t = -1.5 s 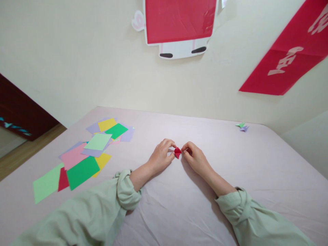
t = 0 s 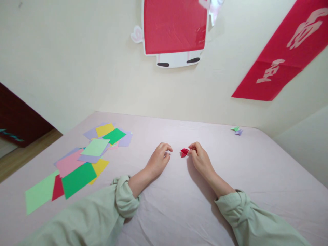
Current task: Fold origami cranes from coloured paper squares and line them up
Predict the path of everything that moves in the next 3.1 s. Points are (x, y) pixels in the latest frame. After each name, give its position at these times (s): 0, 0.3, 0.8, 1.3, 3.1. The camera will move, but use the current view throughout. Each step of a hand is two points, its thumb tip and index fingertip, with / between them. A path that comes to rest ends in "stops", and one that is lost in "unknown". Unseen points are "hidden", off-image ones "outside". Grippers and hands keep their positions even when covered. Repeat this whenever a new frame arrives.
red origami crane: (184, 152) (184, 152) (182, 152) (183, 152) (245, 137)
right hand: (193, 150)/(189, 148) (191, 151)/(190, 150) (186, 152)/(187, 150) (187, 151)/(186, 153) (254, 138)/(254, 138)

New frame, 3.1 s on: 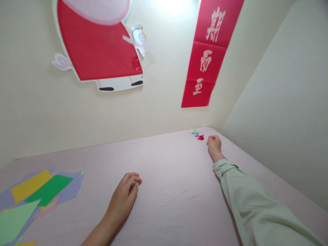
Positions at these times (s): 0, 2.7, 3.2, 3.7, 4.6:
green paper square: (50, 189) (50, 189) (50, 189) (53, 190) (57, 192)
right hand: (208, 137)/(208, 137) (141, 199)/(136, 203) stops

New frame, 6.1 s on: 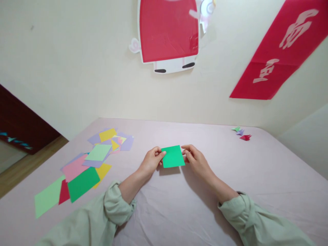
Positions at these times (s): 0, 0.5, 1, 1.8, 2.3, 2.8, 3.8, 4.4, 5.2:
green paper square: (173, 156) (174, 164) (174, 163) (175, 162) (175, 162) (176, 161) (175, 164) stops
left hand: (168, 152)/(162, 155) (168, 163)/(168, 164) (168, 159)/(171, 158) (172, 163)/(172, 159) (171, 163)/(170, 158) (173, 164)/(171, 160) (170, 160)/(170, 155) (168, 156)/(168, 154) (168, 156)/(169, 155)
right hand: (185, 152)/(182, 151) (181, 167)/(181, 172) (181, 165)/(182, 168) (181, 160)/(181, 162) (183, 159)/(179, 157) (180, 161)/(179, 157) (179, 159)/(181, 161) (178, 163)/(179, 161) (178, 162)/(179, 165)

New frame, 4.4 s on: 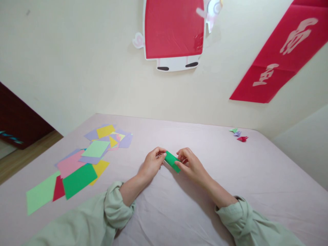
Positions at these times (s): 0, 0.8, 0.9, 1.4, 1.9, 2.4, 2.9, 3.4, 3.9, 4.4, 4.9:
left hand: (167, 154)/(167, 153) (168, 154)/(168, 154) (168, 155)/(169, 155) (169, 155)/(169, 156) (166, 152)/(166, 154) (166, 151)/(165, 153) (166, 151)/(165, 153) (172, 159)/(174, 157) (167, 155)/(169, 156) stops
right hand: (177, 162)/(178, 160) (177, 161)/(178, 164) (177, 161)/(179, 164) (178, 161)/(179, 164) (177, 161)/(176, 159) (177, 160)/(177, 162) (177, 160)/(179, 165) (177, 162)/(179, 168) (179, 158)/(180, 159) stops

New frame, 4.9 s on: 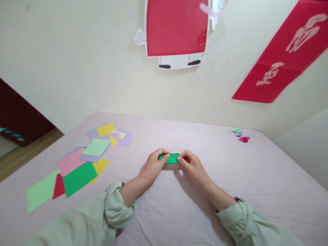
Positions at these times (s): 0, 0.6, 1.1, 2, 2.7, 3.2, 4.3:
green paper square: (171, 159) (172, 159) (172, 162) (174, 163) (173, 160) (174, 162) (176, 165)
left hand: (169, 155)/(171, 156) (170, 155)/(172, 157) (170, 158)/(172, 159) (170, 162)/(173, 160) (179, 184)/(178, 167) (173, 183)/(174, 169) (167, 171)/(171, 161)
right hand: (177, 157)/(181, 161) (178, 157)/(181, 159) (178, 157)/(179, 162) (181, 159)/(180, 161) (182, 169)/(178, 168) (186, 176)/(180, 169) (183, 162)/(182, 162)

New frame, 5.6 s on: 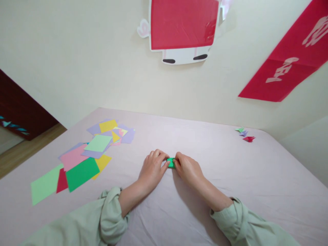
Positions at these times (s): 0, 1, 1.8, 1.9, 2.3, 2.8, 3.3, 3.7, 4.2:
left hand: (169, 162)/(169, 159) (167, 160)/(168, 160) (169, 158)/(166, 159) (170, 157)/(167, 161) (171, 160)/(167, 164) (170, 159)/(171, 158) (170, 159)/(171, 158) (170, 159)/(172, 158) (168, 156)/(170, 157)
right hand: (176, 161)/(177, 164) (175, 159)/(175, 160) (173, 158)/(174, 163) (174, 157)/(175, 162) (175, 158)/(175, 163) (174, 158)/(175, 163) (174, 158)/(175, 163) (173, 158)/(174, 163) (175, 157)/(177, 153)

